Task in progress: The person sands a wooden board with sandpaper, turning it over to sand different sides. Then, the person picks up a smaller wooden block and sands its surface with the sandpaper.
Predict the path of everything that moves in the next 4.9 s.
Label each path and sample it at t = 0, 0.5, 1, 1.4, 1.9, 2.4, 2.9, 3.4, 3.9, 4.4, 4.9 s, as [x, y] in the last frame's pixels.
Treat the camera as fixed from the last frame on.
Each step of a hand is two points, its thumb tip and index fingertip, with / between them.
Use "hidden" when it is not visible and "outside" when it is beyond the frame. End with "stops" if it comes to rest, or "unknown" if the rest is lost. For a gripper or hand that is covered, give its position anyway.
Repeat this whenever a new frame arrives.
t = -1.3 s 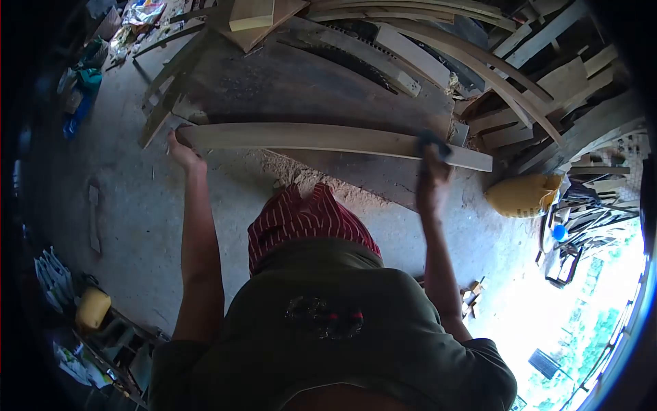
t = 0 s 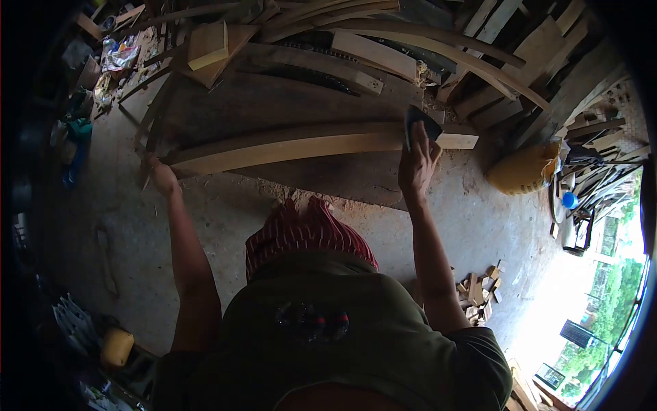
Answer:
long curved wooden board: [320, 142] [306, 144] [302, 140] [289, 142] [282, 142] [275, 145] [276, 142] [304, 142] [302, 143] [307, 141] [312, 144]
dark sandpaper piece: [422, 123] [436, 122] [391, 123] [349, 122] [335, 118] [321, 118] [270, 121] [246, 136] [373, 120] [419, 121] [451, 128]
left hand: [151, 153]/[156, 155] [150, 154]/[157, 160] [151, 155]/[162, 162] [154, 152]/[167, 162] [160, 149]/[170, 160] [160, 147]/[174, 156] [159, 148]/[178, 156] [154, 146]/[174, 153] [155, 146]/[166, 148] [155, 146]/[163, 151] [152, 152]/[159, 153]
right hand: [423, 142]/[427, 126] [433, 144]/[436, 129] [398, 147]/[392, 126] [357, 152]/[345, 130] [341, 151]/[322, 125] [322, 152]/[302, 122] [270, 157]/[255, 128] [259, 166]/[244, 138] [363, 150]/[360, 126] [404, 143]/[408, 120] [440, 141]/[441, 127]

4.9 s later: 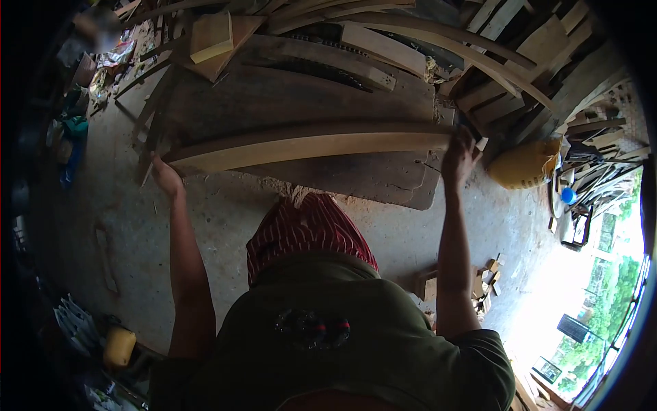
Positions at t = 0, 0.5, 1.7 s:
long curved wooden board: [320, 141] [321, 142] [302, 145]
dark sandpaper piece: [464, 128] [486, 131] [366, 119]
right hand: [453, 141]/[454, 127] [472, 140]/[476, 130] [376, 147]/[370, 126]

